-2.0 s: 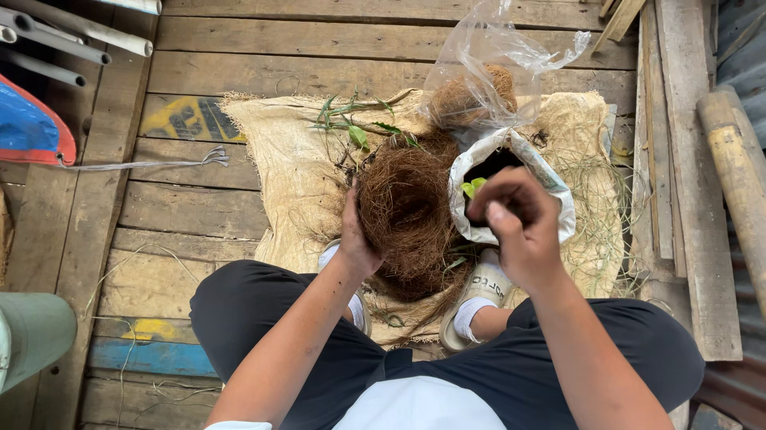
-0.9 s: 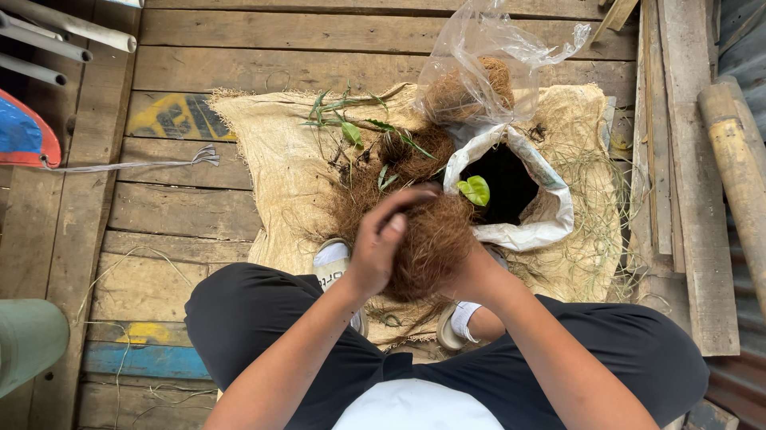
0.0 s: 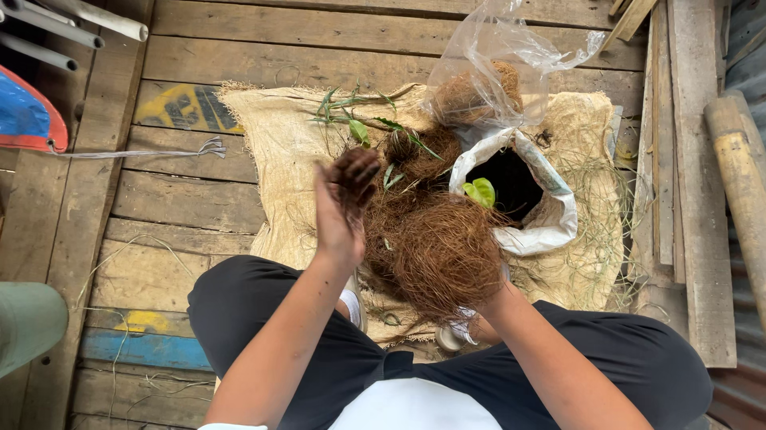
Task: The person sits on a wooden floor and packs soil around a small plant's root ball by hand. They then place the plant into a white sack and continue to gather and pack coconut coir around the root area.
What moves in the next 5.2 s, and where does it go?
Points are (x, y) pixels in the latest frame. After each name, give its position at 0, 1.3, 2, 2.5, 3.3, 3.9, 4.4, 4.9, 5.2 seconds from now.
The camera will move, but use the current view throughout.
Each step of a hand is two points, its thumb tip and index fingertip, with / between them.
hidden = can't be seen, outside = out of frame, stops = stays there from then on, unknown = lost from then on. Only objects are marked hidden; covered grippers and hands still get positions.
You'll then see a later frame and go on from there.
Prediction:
bundle of brown coconut coir: (446, 254) (449, 259) (440, 249) (405, 215) (420, 206) (428, 210) (424, 209) (419, 208) (411, 200)
left hand: (314, 167)/(361, 153) (373, 234)/(422, 182) (434, 233)/(441, 213) (359, 180)/(405, 182) (351, 189)/(411, 190) (408, 213)/(395, 167) (421, 215)/(406, 183) (419, 213)/(401, 178) (395, 199)/(384, 169)
right hand: (419, 269)/(409, 242) (432, 271)/(421, 254) (427, 268)/(416, 253) (449, 246)/(430, 224) (456, 196)/(463, 168) (455, 211)/(454, 170) (449, 212)/(451, 172) (444, 224)/(440, 171) (459, 208)/(470, 165)

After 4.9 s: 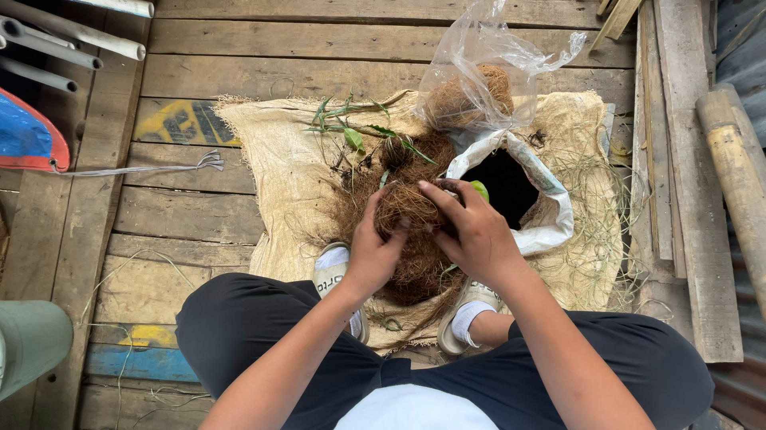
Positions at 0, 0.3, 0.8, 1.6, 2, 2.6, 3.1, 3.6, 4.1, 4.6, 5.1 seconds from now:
bundle of brown coconut coir: (413, 215) (406, 208) (406, 211) (414, 227) (424, 206) (422, 216) (421, 224) (421, 235) (424, 236) (449, 199) (389, 185)
left hand: (413, 220)/(395, 187) (390, 207)/(378, 179) (392, 211)/(380, 179) (411, 222)/(406, 191) (411, 226)/(370, 174) (410, 221)/(406, 193) (401, 222)/(406, 191) (407, 240)/(416, 214) (410, 237)/(415, 210) (391, 204)/(356, 160) (374, 187)/(354, 164)
right hand: (438, 230)/(431, 179) (451, 214)/(459, 172) (444, 224)/(449, 200) (426, 240)/(429, 190) (450, 194)/(456, 171) (431, 216)/(435, 193) (428, 223)/(442, 177) (428, 241)/(422, 198) (432, 232)/(425, 197) (476, 185)/(481, 167) (435, 241)/(463, 163)

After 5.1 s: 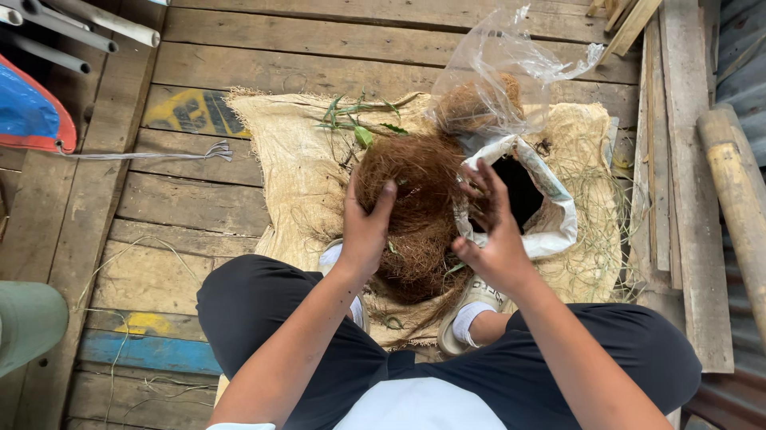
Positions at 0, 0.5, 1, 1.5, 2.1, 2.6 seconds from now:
bundle of brown coconut coir: (407, 182) (443, 201) (440, 222) (438, 231) (451, 230) (442, 240)
left hand: (393, 181)/(373, 159) (438, 214)/(404, 162) (430, 229)/(439, 183) (419, 232)/(431, 197) (443, 231)/(442, 184) (430, 228)/(434, 204)
right hand: (454, 238)/(483, 164) (473, 206)/(486, 180) (462, 235)/(458, 208) (447, 235)/(468, 184) (472, 214)/(474, 193) (452, 235)/(442, 209)

